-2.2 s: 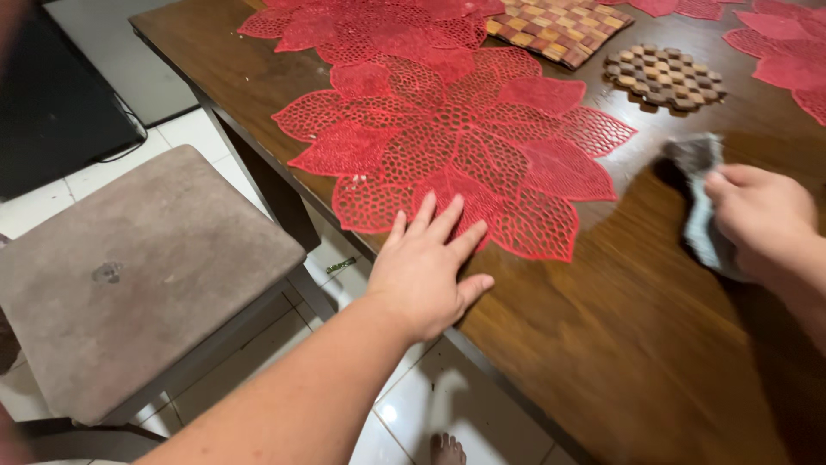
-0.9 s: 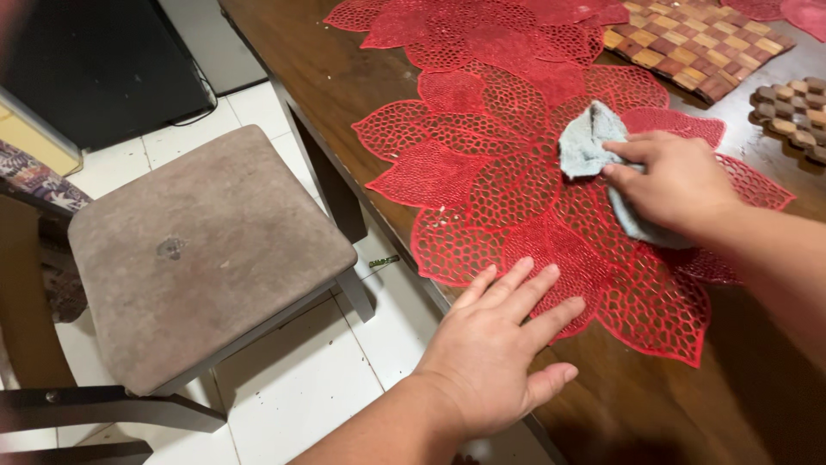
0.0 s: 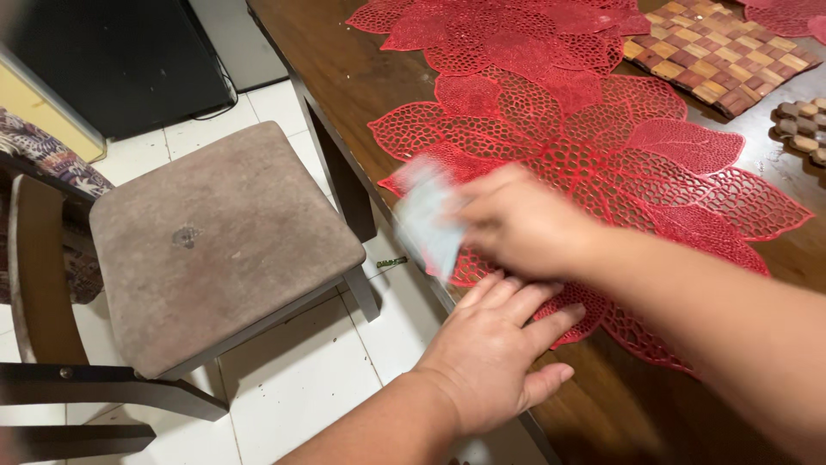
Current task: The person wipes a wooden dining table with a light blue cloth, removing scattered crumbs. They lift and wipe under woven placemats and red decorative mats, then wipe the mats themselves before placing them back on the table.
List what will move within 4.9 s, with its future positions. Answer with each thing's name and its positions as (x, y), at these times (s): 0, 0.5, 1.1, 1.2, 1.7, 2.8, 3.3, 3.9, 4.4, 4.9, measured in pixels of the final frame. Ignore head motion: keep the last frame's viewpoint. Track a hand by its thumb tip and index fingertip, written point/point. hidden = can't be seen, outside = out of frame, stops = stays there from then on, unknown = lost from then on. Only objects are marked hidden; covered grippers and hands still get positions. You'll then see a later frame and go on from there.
light blue cloth: (430, 220) (693, 193) (734, 214) (725, 220) (722, 278) (583, 145) (668, 142) (526, 114) (427, 122) (630, 170)
red flower-shaped placemat: (568, 174) (580, 182) (562, 177) (561, 177) (545, 176) (542, 167) (538, 139) (532, 133) (547, 133) (552, 163)
left hand: (563, 375)/(576, 311) (569, 375)/(584, 315) (552, 352)/(557, 310) (554, 344)/(554, 311) (537, 279)/(534, 220) (532, 289)/(545, 220) (500, 268)/(531, 207) (498, 263)/(526, 203) (506, 279)/(537, 215) (512, 317)/(545, 249)
right hand: (483, 241)/(460, 220) (675, 190)/(687, 173) (729, 206)/(746, 182) (714, 222)/(727, 201) (722, 284)/(725, 259) (580, 155)/(580, 125) (650, 134)/(659, 118) (535, 119)/(530, 104) (450, 141)/(439, 116) (631, 181)/(629, 153)

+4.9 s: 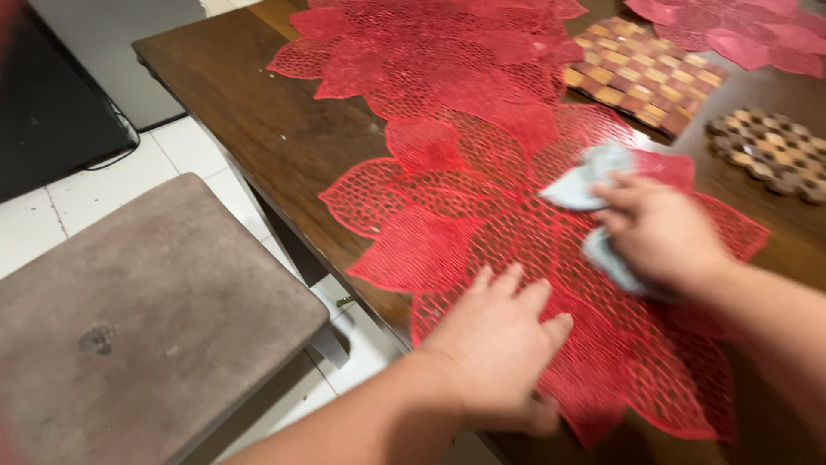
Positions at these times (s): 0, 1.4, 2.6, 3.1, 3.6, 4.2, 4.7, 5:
light blue cloth: (600, 207) outside (669, 271) (652, 227) (621, 232) (792, 289) (421, 382) (671, 281)
red flower-shaped placemat: (542, 226) (706, 356) (748, 442) (721, 407) (735, 404) (757, 420) (737, 402) (761, 440)
left hand: (542, 417)/(553, 321) outside outside/(710, 415) outside/(704, 417) outside/(720, 417) outside/(746, 457) outside outside/(742, 464)
right hand: (604, 219)/(595, 189) outside (651, 281)/(640, 259) (625, 216)/(620, 187) (616, 239)/(600, 206) (768, 245)/(758, 229) (490, 407)/(444, 383) (676, 283)/(633, 242)

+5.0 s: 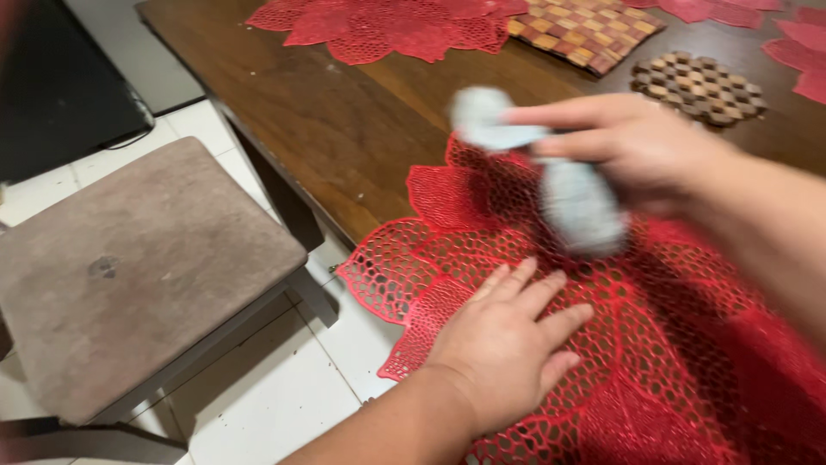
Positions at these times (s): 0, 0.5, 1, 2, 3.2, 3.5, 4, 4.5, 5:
light blue cloth: (549, 168) (535, 246) (666, 203) (640, 348) (769, 418) (599, 434) outside outside (657, 404)
red flower-shaped placemat: (596, 284) (642, 316) (647, 329) (624, 342) (623, 325) (627, 325) (610, 370) (610, 370) (637, 353)
left hand: (573, 360)/(583, 307) (594, 375)/(565, 295) (618, 388)/(582, 293) (572, 372)/(557, 330) (462, 316)/(397, 276) (461, 317)/(390, 272) (651, 375)/(632, 410) (658, 373)/(645, 309) (575, 455)/(569, 342)
right hand: (548, 166)/(522, 137) (577, 325)/(554, 284) (628, 231)/(660, 216) (637, 424)/(632, 377) outside/(768, 413) outside/(597, 458) outside outside outside/(616, 378)

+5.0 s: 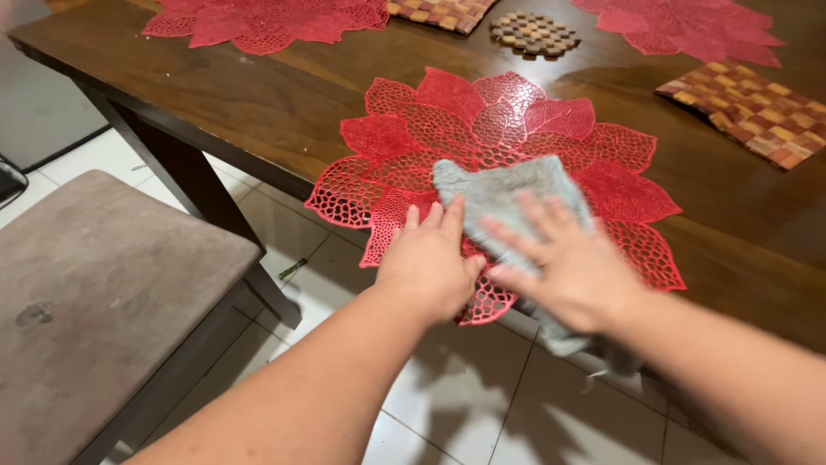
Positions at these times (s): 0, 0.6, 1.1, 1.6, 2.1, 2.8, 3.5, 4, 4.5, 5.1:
light blue cloth: (519, 213) (514, 216) (729, 214) outside outside (785, 266) (506, 184) (567, 163) (567, 114) (455, 96)
red flower-shaped placemat: (490, 174) (511, 168) (498, 177) (534, 181) (517, 177) (500, 175) (516, 176) (500, 173) (487, 161) (467, 153)
left hand: (477, 258)/(454, 190) (476, 287)/(457, 227) (544, 240)/(501, 212) (727, 266)/(658, 250) (704, 300)/(667, 249) (513, 285)/(529, 224) (439, 273)/(437, 221) (447, 235)/(439, 206) (445, 230)/(424, 184) (441, 221)/(421, 177)
right hand: (502, 275)/(494, 212) (513, 283)/(501, 232) (809, 158)/(715, 165) outside outside (766, 318)/(748, 264) (521, 214)/(486, 189) (518, 198)/(516, 162) (532, 141)/(540, 107) (450, 124)/(437, 104)

